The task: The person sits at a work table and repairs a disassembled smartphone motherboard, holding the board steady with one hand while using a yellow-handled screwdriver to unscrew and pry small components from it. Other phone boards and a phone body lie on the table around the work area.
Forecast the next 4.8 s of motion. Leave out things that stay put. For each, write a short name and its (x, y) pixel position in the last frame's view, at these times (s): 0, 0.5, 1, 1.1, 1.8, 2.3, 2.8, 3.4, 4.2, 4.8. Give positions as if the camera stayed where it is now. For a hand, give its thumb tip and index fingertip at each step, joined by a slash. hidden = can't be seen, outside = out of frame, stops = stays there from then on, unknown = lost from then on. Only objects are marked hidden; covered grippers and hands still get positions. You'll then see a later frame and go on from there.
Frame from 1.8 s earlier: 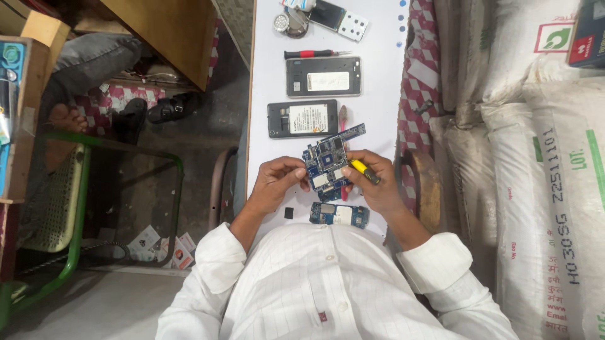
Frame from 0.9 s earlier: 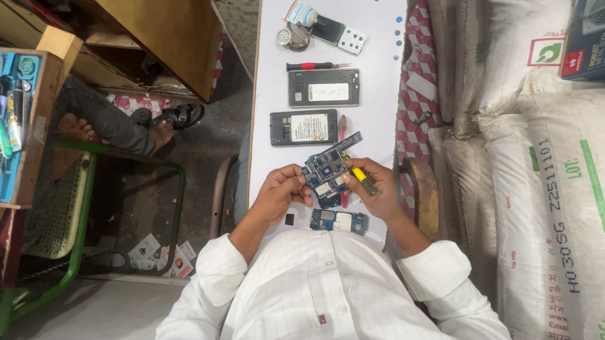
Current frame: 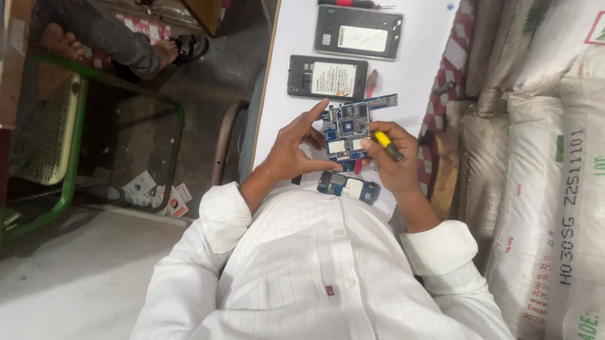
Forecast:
large blue L-shaped motherboard: (347, 130) (356, 132) (351, 131) (351, 132) (352, 136) (351, 136) (349, 131) (357, 142) (355, 140) (352, 135)
yellow-handled screwdriver: (384, 140) (393, 141) (389, 143) (389, 143) (391, 145) (391, 145) (422, 137) (402, 163) (399, 161) (408, 159)
left hand: (337, 172)/(325, 99) (340, 170)/(333, 105) (337, 169)/(327, 106) (337, 169)/(326, 106) (339, 173)/(327, 115) (338, 176)/(326, 116) (338, 170)/(321, 112) (343, 183)/(334, 123) (340, 180)/(331, 120) (339, 174)/(326, 118)
right hand: (367, 142)/(368, 129) (376, 143)/(377, 128) (374, 144)/(373, 128) (375, 145)/(373, 129) (377, 147)/(375, 131) (376, 148)/(374, 132) (421, 137)/(412, 125) (385, 155)/(382, 143) (383, 154)/(377, 148) (392, 158)/(386, 149)

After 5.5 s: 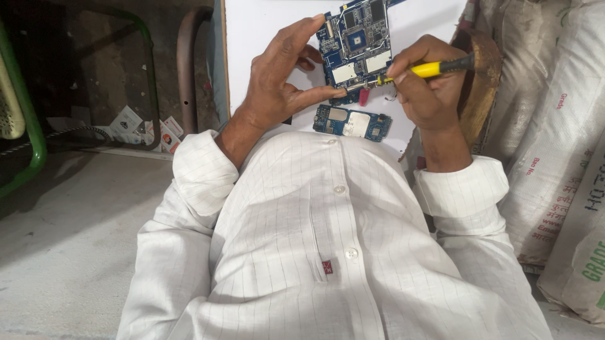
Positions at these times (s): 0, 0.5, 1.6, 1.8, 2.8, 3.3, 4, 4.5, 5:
large blue L-shaped motherboard: (355, 47) (353, 45) (356, 52) (356, 52) (351, 57) (336, 29) (344, 31) stops
yellow-handled screwdriver: (423, 71) (420, 74) (420, 71) (414, 74) (400, 78) (435, 69) (417, 68) (413, 66) (412, 63)
left hand: (339, 99)/(320, 25) (338, 100)/(316, 24) (337, 107)/(321, 25) (338, 109)/(323, 27) (334, 109)/(321, 32) (331, 80)/(294, 8) (336, 85)/(308, 19) stops
right hand: (398, 73)/(399, 72) (397, 75)/(398, 75) (398, 67)/(396, 46) (393, 70)/(387, 51) (381, 69)/(375, 55) (410, 66)/(403, 58) (395, 59)/(388, 60) stops

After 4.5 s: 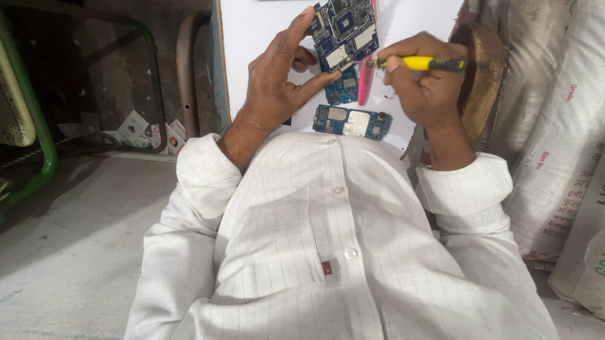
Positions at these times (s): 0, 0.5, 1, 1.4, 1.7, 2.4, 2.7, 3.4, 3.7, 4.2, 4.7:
large blue L-shaped motherboard: (343, 28) (343, 28) (293, 10) (296, 7) (285, 3) (295, 8) (315, 18) (329, 20) (324, 22) (341, 36) (343, 38)
yellow-handled screwdriver: (414, 62) (413, 59) (375, 66) (385, 63) (363, 73) (384, 48) (407, 58) (382, 85) (399, 75) (381, 84) (377, 81)
narrow blue circuit board with black chip: (342, 87) (342, 87) (342, 87) (342, 87) (334, 56) (351, 22) (380, 26) stops
pink toothbrush: (365, 77) (365, 77) (365, 77) (365, 77) (365, 77) (415, 7) (417, 22) stops
left hand: (338, 83)/(308, 17) (338, 80)/(307, 16) (292, 42)/outside (291, 41)/outside (283, 31)/outside (283, 32)/outside (296, 40)/outside (311, 47)/(277, 0) (307, 43)/outside (317, 52)/(299, 8) (318, 53)/(303, 7)
right hand: (392, 55)/(384, 55) (392, 53)/(385, 53) (354, 67)/(362, 48) (365, 55)/(371, 43) (332, 83)/(347, 54) (381, 51)/(373, 27) (390, 45)/(393, 34) (360, 77)/(354, 73) (376, 63)/(369, 61) (362, 82)/(362, 60) (358, 74)/(355, 58)

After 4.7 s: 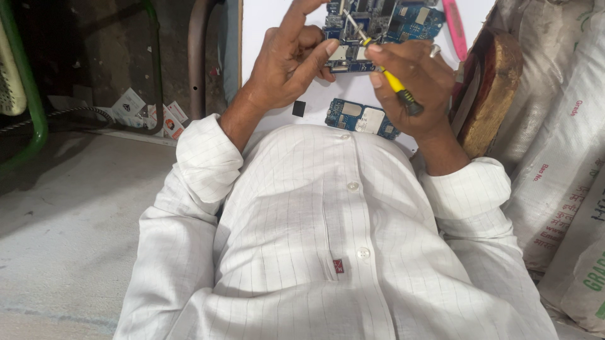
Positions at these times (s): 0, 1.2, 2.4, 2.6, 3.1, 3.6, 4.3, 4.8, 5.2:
large blue L-shaped motherboard: (360, 31) (347, 13) (357, 14) (361, 22) (380, 28) (380, 30) (374, 18) (371, 14) (366, 11)
yellow-handled screwdriver: (391, 79) (410, 75) (407, 34) (415, 32) (440, 35) (442, 41) (441, 39) (474, 27) (448, 49)
left hand: (332, 44)/outside (323, 34)/outside (335, 27)/outside (347, 47)/outside (351, 77)/outside (350, 78)/outside (350, 68)/outside (348, 67)/outside (343, 59)/outside
right hand: (372, 70)/(371, 53) (391, 62)/(384, 60) (380, 40)/(391, 11) (387, 36)/(396, 13) (411, 39)/(427, 17) (411, 44)/(428, 20) (415, 41)/(430, 14) (479, 30)/outside (451, 55)/(442, 24)

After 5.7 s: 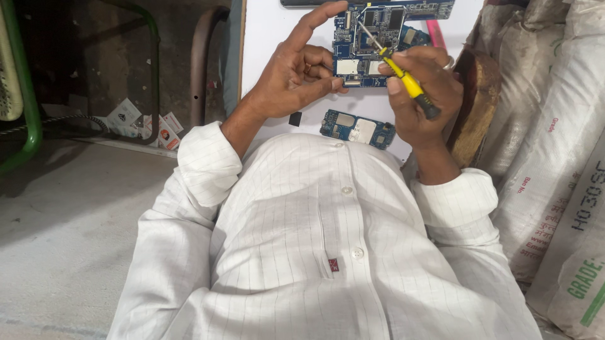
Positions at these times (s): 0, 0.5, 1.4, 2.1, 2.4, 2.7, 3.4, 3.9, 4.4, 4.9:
large blue L-shaped motherboard: (367, 45) (368, 49) (358, 30) (360, 34) (362, 34) (362, 36) (355, 32) (367, 52) (368, 57) (364, 51)
yellow-handled screwdriver: (409, 83) (403, 83) (421, 87) (427, 78) (422, 80) (417, 80) (432, 80) (411, 90) (409, 90) (393, 94)
left hand: (341, 83)/(330, 12) (342, 85)/(336, 15) (336, 67)/(308, 6) (334, 67)/(315, 11) (335, 67)/(313, 10) (335, 69)/(316, 11) (329, 64)/outside (340, 83)/(326, 11) (340, 89)/(335, 26) (338, 83)/(324, 15)
right hand: (392, 80)/(396, 59) (385, 76)/(388, 57) (394, 78)/(399, 72) (404, 70)/(412, 67) (399, 71)/(404, 69) (395, 74)/(397, 70) (413, 83)/(419, 61) (390, 79)/(396, 63) (387, 76)/(395, 63) (375, 81)/(378, 69)

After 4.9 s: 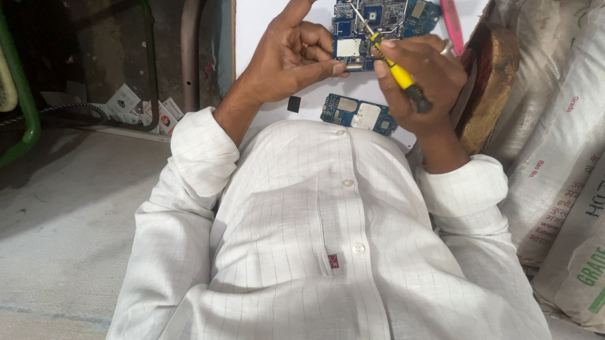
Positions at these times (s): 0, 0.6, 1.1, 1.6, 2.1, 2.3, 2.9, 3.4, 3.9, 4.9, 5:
large blue L-shaped motherboard: (369, 26) (364, 8) (364, 8) (365, 10) (364, 10) (363, 10) (361, 6) (365, 11) (366, 16) (359, 18) (357, 19)
yellow-handled screwdriver: (399, 74) (421, 72) (431, 61) (421, 61) (423, 59) (425, 59) (442, 50) (425, 66) (418, 72) (409, 98) (418, 90)
left hand: (340, 64)/outside (340, 52)/outside (340, 50)/outside (343, 51)/outside (344, 51)/outside (343, 49)/outside (338, 48)/outside (341, 53)/outside (346, 54)/outside (340, 27)/outside (334, 30)/outside
right hand: (380, 61)/(384, 47) (399, 67)/(400, 62) (409, 53)/(407, 51) (400, 55)/(398, 55) (401, 54)/(400, 51) (404, 53)/(402, 49) (419, 44)/(420, 42) (404, 54)/(412, 38) (396, 55)/(404, 43) (383, 73)/(395, 68) (390, 68)/(400, 62)

